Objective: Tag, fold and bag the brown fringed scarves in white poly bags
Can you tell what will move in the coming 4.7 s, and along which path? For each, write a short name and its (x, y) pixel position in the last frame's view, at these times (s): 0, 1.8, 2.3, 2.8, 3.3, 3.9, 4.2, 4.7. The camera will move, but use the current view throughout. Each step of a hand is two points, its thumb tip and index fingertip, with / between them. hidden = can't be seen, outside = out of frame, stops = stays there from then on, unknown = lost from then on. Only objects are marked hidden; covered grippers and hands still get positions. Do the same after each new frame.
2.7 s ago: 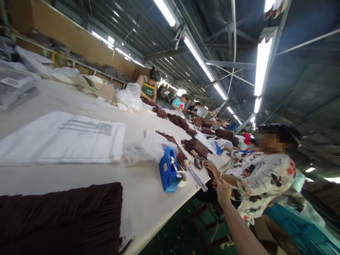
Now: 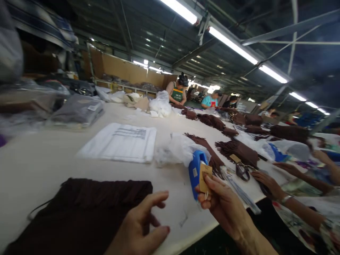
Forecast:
brown fringed fabric bag: (85, 218) (85, 218) (101, 206) (89, 211) (87, 213) (93, 210) (92, 214) (86, 215)
brown cardboard hang tag: (205, 178) hidden hidden hidden hidden hidden hidden outside

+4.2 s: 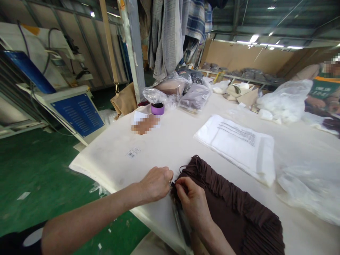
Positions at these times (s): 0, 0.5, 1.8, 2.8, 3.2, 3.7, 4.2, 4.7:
brown fringed fabric bag: (229, 208) (230, 206) (225, 200) (221, 199) (218, 199) (221, 207) stops
brown cardboard hang tag: hidden (196, 241) (191, 233) (189, 229) (187, 228) (183, 227) (179, 226) (181, 225)
left hand: (163, 183)/(169, 183) (163, 187)/(169, 184) (162, 189)/(170, 182) (158, 201)/(168, 196) (159, 199)/(170, 202) (158, 182)/(159, 189) (158, 178)/(160, 185) (164, 188)/(166, 187)
right hand: (179, 185)/(175, 188) (180, 185)/(174, 187) (176, 186)/(168, 188) (174, 196)/(172, 199) (174, 203)/(169, 208) (173, 201)/(167, 200) (166, 190)/(163, 195) (166, 187)/(164, 193)

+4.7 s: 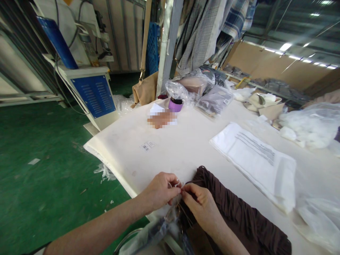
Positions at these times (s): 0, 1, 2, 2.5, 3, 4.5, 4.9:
brown fringed fabric bag: (236, 217) (236, 217) (236, 217) (236, 217) (236, 217) (243, 240) (248, 242)
brown cardboard hang tag: (198, 237) (191, 220) (180, 228) (181, 218) (180, 231) (161, 173) hidden
left hand: (180, 192)/(182, 191) (172, 201)/(169, 201) (179, 210)/(175, 203) (172, 238)/(179, 209) (178, 227)/(180, 197) (156, 183)/(166, 173) (206, 218)/(209, 204)
right hand: (182, 191)/(178, 197) (195, 226)/(186, 205) (185, 219)/(185, 223) (186, 216)/(189, 224) (190, 225)/(181, 232) outside/(218, 239) outside/(230, 247)

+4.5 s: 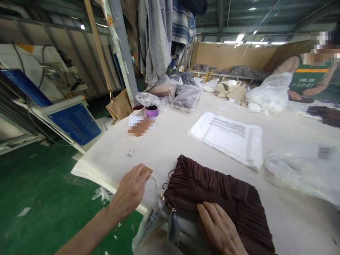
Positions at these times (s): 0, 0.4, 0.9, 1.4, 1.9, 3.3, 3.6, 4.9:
brown fringed fabric bag: (218, 200) (221, 200) (220, 198) (221, 199) (227, 201) (225, 197) (224, 199) (222, 202)
left hand: (142, 180)/(150, 170) (182, 191)/(186, 182) (174, 175)/(173, 177) (169, 161)/(178, 177) (177, 190)/(178, 164) (216, 209)/(211, 207) (200, 179)/(211, 174) (154, 210)/(152, 196)
right hand: (208, 216)/(197, 206) (212, 216)/(203, 206) (207, 215)/(200, 206) (207, 215)/(199, 207) (206, 219)/(198, 209) (203, 218)/(198, 214) (204, 219)/(197, 210) (203, 220)/(196, 209)

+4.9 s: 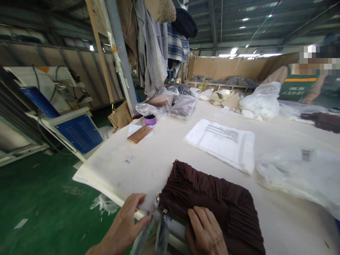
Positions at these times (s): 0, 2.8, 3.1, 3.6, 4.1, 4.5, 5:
small clear plastic bag: hidden (320, 241) (237, 237) (215, 218) (211, 208) (202, 205) (200, 206)
right hand: (193, 222)/(187, 211) outside (285, 254)/(271, 249) (242, 219)/(239, 202) (232, 197)/(227, 181) (227, 197)/(227, 184) (225, 202)/(213, 192)

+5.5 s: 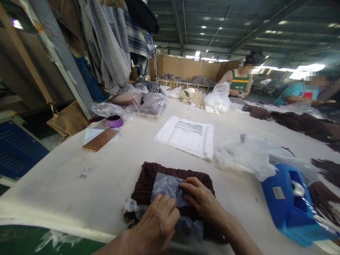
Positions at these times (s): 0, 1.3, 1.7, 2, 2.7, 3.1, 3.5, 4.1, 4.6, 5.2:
small clear plastic bag: (170, 198) (177, 186) stops
white printed poly bag: (186, 137) (186, 137) (186, 137) (186, 137) (186, 137) (185, 134) (184, 132) (186, 134) (181, 133) (181, 143)
right hand: (187, 195)/(178, 187) outside unknown

